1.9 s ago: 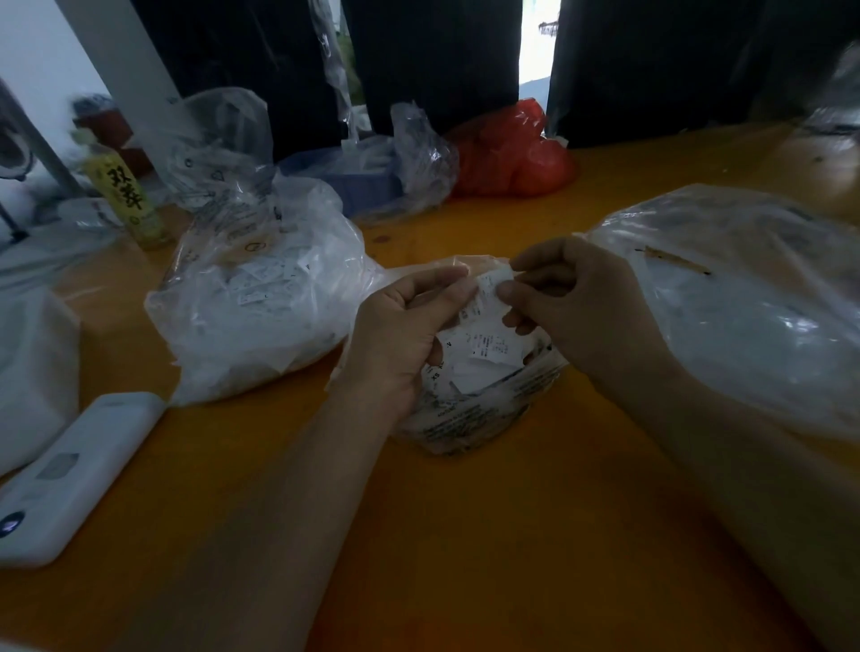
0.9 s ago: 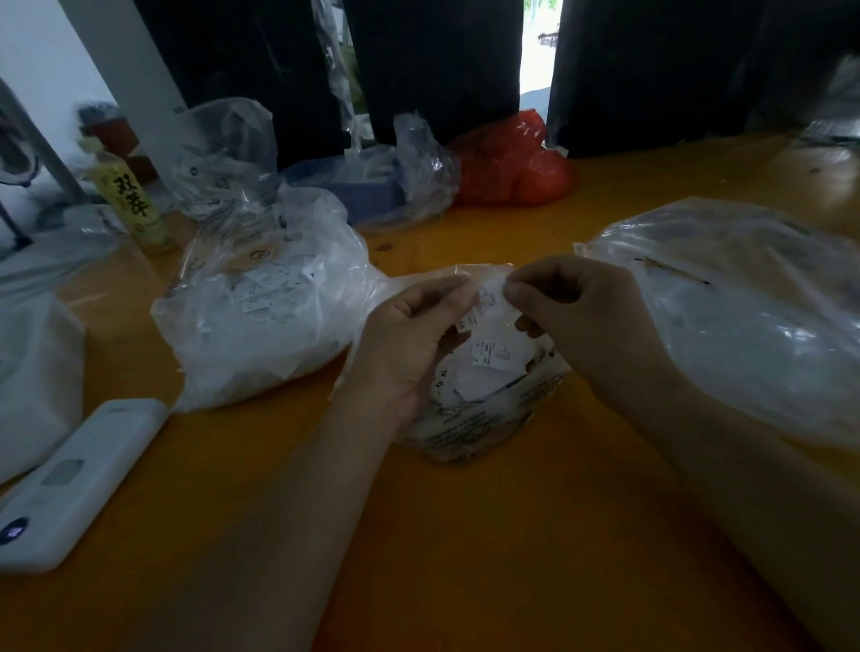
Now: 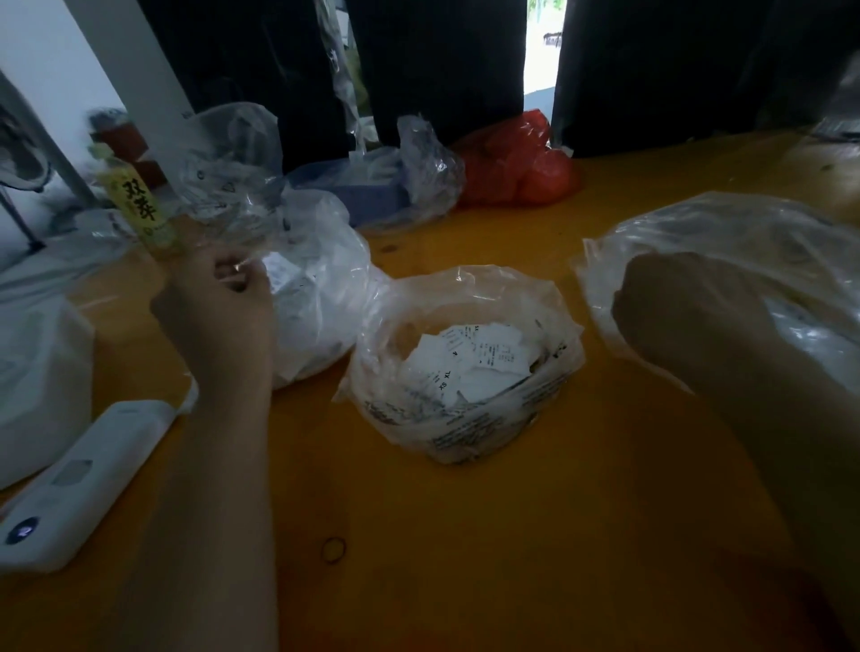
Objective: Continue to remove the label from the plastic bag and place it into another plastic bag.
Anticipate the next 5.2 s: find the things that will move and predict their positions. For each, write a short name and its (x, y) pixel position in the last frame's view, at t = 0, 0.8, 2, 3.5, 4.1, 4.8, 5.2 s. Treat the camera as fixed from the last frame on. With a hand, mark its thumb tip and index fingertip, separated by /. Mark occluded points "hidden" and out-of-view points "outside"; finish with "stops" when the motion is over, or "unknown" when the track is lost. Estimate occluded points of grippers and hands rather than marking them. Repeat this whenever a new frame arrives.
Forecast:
small clear plastic sleeve: hidden hidden (492, 309) (451, 269) (469, 285) (479, 295) (489, 308)
white printed label: hidden hidden hidden (503, 305) (528, 282) (545, 280) (557, 272)
left hand: (248, 256)/(237, 247) (259, 241)/(271, 225) (482, 309)/(479, 289) (450, 282)/(455, 278) (461, 290)/(462, 281) (468, 286)/(472, 287) (487, 297)/(488, 291)

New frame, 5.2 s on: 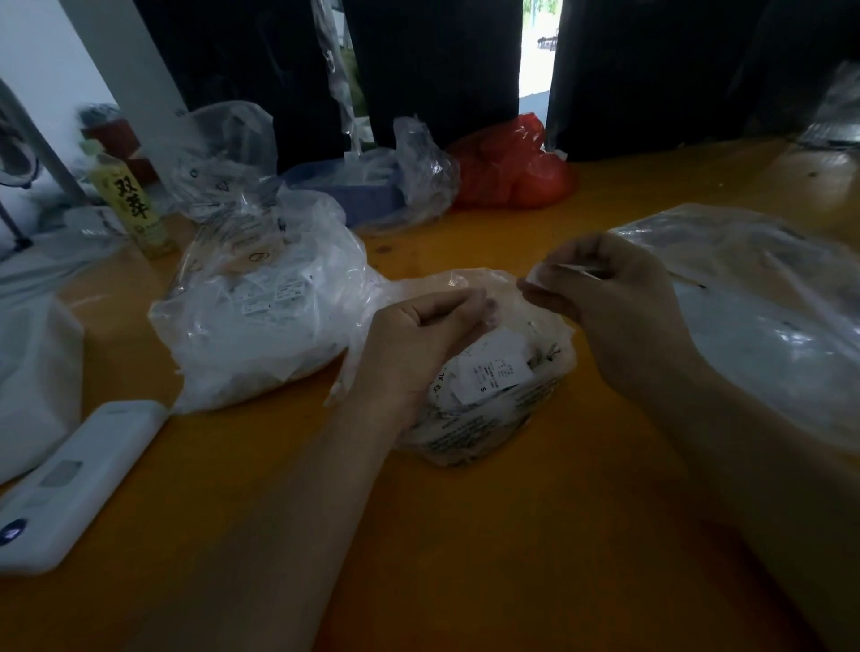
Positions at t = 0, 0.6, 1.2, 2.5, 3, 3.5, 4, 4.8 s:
small clear plastic sleeve: (484, 309) (491, 311) (491, 304) (485, 322) (498, 293) (495, 289) (496, 289) (262, 270)
white printed label: (551, 274) (529, 271) (523, 277) (489, 316) (502, 291) (500, 289) (500, 287) (264, 270)
left hand: (482, 299)/(483, 292) (487, 308)/(487, 295) (490, 312)/(487, 295) (475, 299)/(479, 298) (463, 303)/(467, 299) (451, 287)/(456, 297) (467, 289)/(466, 290) (242, 265)/(225, 246)
right hand: (543, 269)/(546, 262) (525, 267)/(536, 259) (521, 271)/(531, 264) (500, 303)/(501, 284) (534, 272)/(539, 266) (533, 268)/(543, 264) (529, 269)/(539, 266) (540, 280)/(541, 291)

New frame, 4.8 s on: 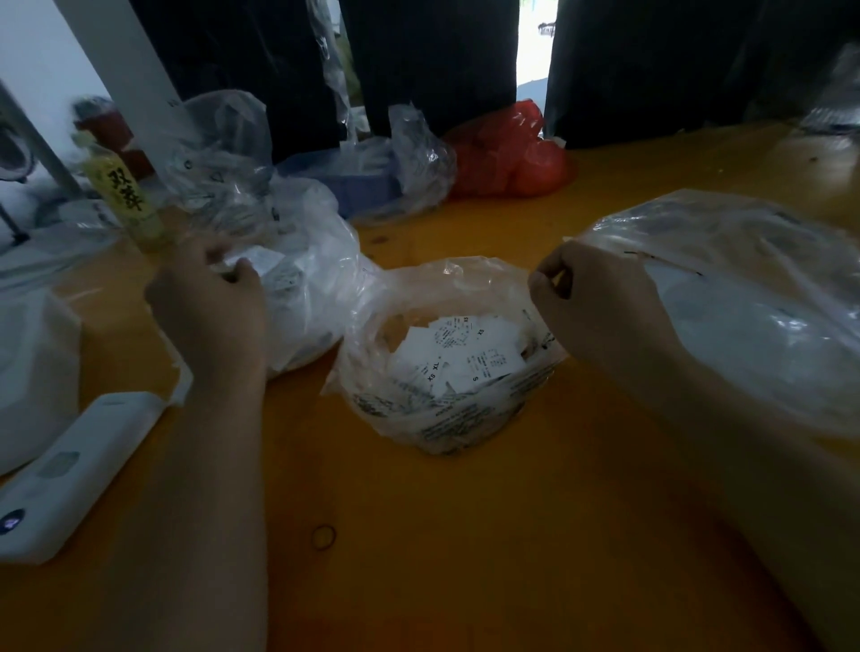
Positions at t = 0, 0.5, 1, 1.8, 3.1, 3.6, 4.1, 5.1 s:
small clear plastic sleeve: hidden hidden hidden (486, 289) (458, 290) (477, 296) (456, 288) (476, 295)
white printed label: (488, 363) (488, 363) (488, 363) (488, 363) (488, 363) (488, 363) (485, 365) (496, 271)
left hand: (235, 255)/(218, 236) (244, 271)/(245, 244) (290, 247)/(318, 232) (475, 282)/(475, 278) (455, 279)/(450, 273) (470, 284)/(459, 278) (444, 285)/(443, 275) (475, 288)/(468, 282)

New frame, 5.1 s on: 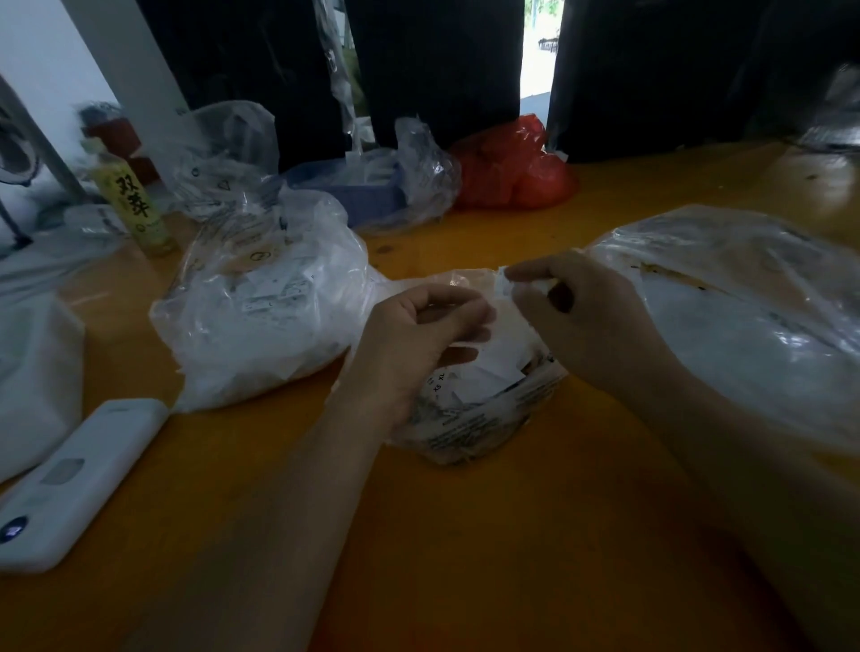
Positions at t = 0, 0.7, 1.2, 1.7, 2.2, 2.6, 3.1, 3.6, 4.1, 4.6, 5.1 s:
small clear plastic sleeve: (484, 307) (470, 276) (456, 279) (485, 291) (491, 299) (486, 301) (486, 305) (489, 303) (498, 302) (493, 310) (485, 317)
white printed label: (504, 284) (480, 302) (500, 281) (520, 259) (510, 273) (504, 286) (502, 298) (522, 278) (515, 278) (502, 301) (487, 316)
left hand: (482, 300)/(476, 294) (464, 275)/(475, 274) (456, 282)/(460, 276) (480, 299)/(474, 282) (485, 308)/(479, 289) (469, 291)/(481, 298) (461, 286)/(481, 295) (480, 302)/(478, 292) (489, 312)/(486, 295) (478, 306)/(482, 292) (481, 302)/(485, 291)
right hand: (518, 282)/(505, 275) (491, 299)/(498, 323) (498, 301)/(491, 305) (542, 252)/(541, 235) (532, 264)/(525, 252) (527, 274)/(518, 264) (525, 280)/(511, 275) (546, 260)/(536, 256) (537, 263)/(527, 259) (528, 281)/(509, 272) (512, 287)/(505, 283)

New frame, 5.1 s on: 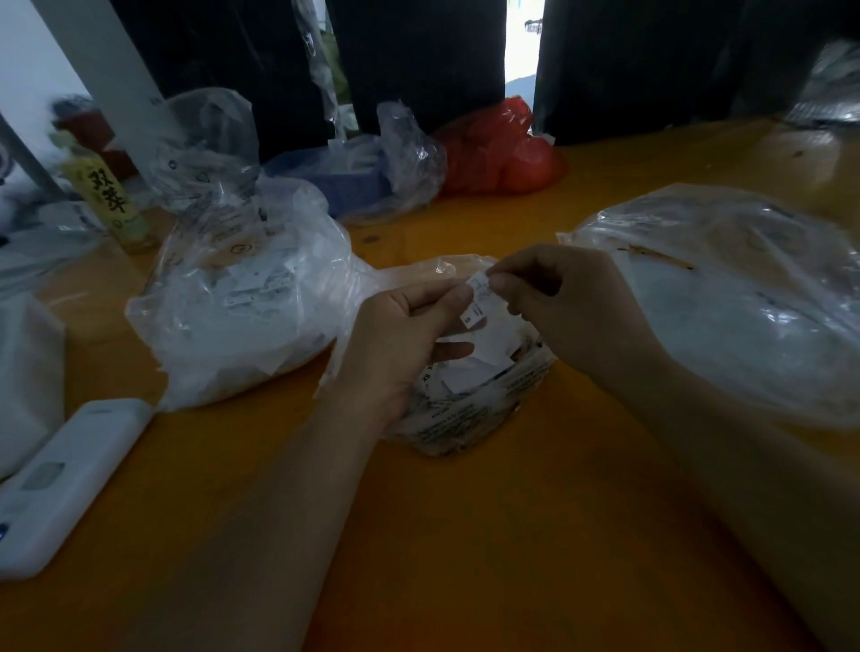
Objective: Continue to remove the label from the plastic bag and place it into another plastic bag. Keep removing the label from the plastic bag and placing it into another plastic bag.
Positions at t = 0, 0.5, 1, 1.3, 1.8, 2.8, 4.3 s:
small clear plastic sleeve: (472, 304) (461, 312) (466, 269) (251, 218) hidden hidden hidden
white printed label: (473, 302) (461, 314) (462, 271) (251, 218) hidden hidden hidden
left hand: (468, 288)/(471, 277) (464, 279)/(467, 273) (447, 278)/(442, 250) (223, 233)/(226, 200) (249, 276)/(242, 284) (472, 265)/(502, 302) (470, 282)/(484, 288)
right hand: (498, 272)/(491, 268) (474, 298)/(465, 283) (519, 254)/(517, 249) (627, 278)/(616, 272) (684, 276)/(688, 291) (497, 283)/(494, 326) (488, 277)/(495, 311)

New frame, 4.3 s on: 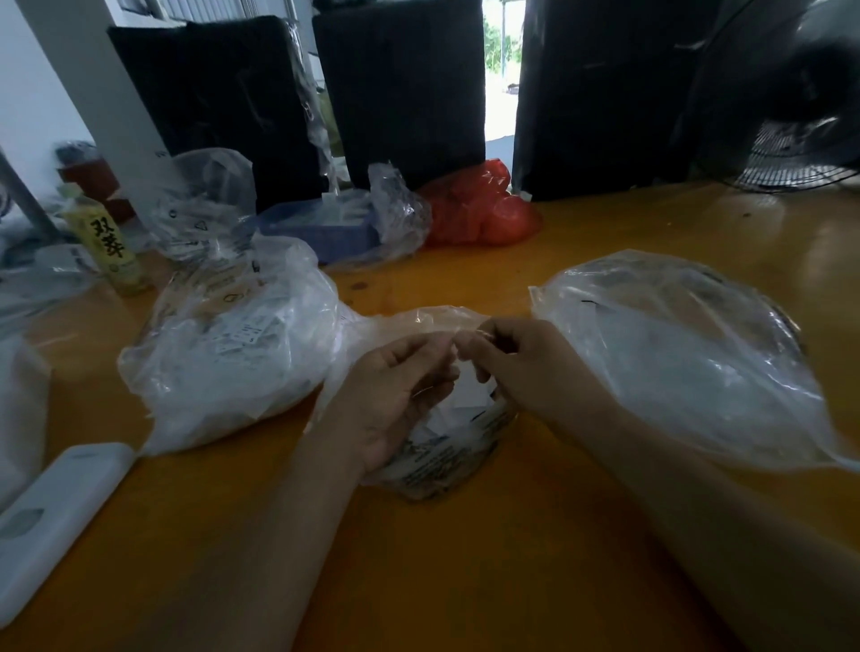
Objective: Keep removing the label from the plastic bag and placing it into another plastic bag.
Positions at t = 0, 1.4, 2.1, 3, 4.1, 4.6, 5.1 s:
small clear plastic sleeve: (454, 351) (454, 344) (458, 352) (467, 365) (475, 371) (437, 370) (286, 286)
white printed label: hidden (511, 353) (504, 361) (503, 366) (483, 368) (431, 368) (286, 286)
left hand: (445, 334)/(460, 338) (436, 331)/(435, 323) (443, 352)/(454, 357) (457, 353)/(459, 348) (461, 360)/(461, 346) (454, 342)/(459, 351) (305, 279)/(303, 256)
right hand: (461, 330)/(469, 360) (517, 346)/(517, 362) (504, 352)/(500, 331) (490, 365)/(494, 348) (485, 369)/(511, 338) (469, 370)/(460, 366) (588, 351)/(575, 326)

